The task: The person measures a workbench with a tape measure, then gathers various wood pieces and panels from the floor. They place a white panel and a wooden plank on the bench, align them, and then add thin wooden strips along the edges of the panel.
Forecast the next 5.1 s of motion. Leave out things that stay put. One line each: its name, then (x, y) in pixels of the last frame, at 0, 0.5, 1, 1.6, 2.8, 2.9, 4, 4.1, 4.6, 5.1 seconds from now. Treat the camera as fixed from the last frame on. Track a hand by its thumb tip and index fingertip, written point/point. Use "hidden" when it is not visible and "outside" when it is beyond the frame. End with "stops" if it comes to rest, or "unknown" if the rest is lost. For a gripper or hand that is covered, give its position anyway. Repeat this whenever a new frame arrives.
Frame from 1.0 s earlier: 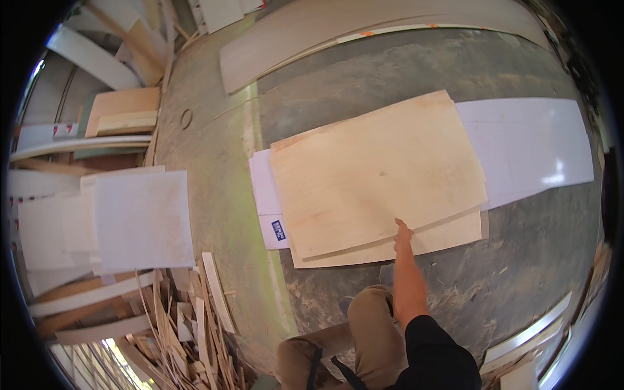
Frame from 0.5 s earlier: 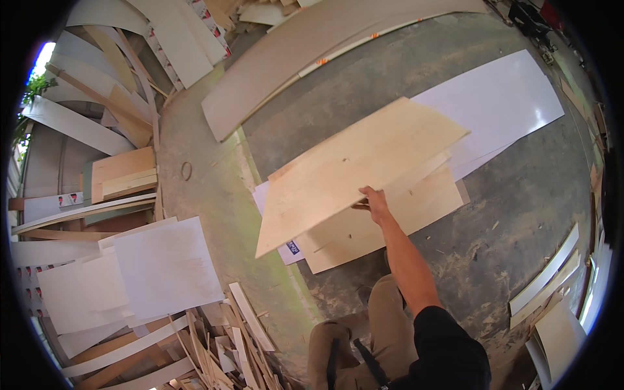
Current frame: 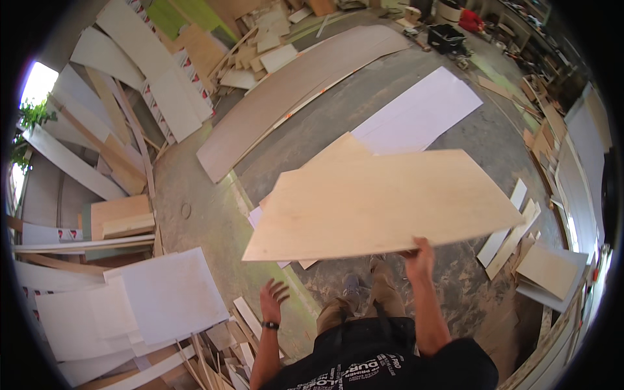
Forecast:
light plywood sheet: (380, 203) (527, 322) (548, 356) (546, 351) (540, 357) (539, 358) (533, 353) (534, 353) (529, 361) (529, 365)
long thin wooden strips: hidden hidden hidden hidden hidden hidden (527, 389) (527, 388) outside outside
left hand: (263, 288)/(275, 280) (463, 254)/(467, 234) (574, 269)/(573, 268) (576, 274)/(573, 276) unknown
right hand: (417, 238)/(413, 232) (482, 385)/(489, 376) (506, 389)/(509, 386) (539, 344)/(538, 346) (537, 346)/(537, 338) (536, 347)/(537, 338) (535, 344)/(536, 337) (535, 345)/(537, 338) (535, 347)/(537, 340) (538, 349)/(539, 343)

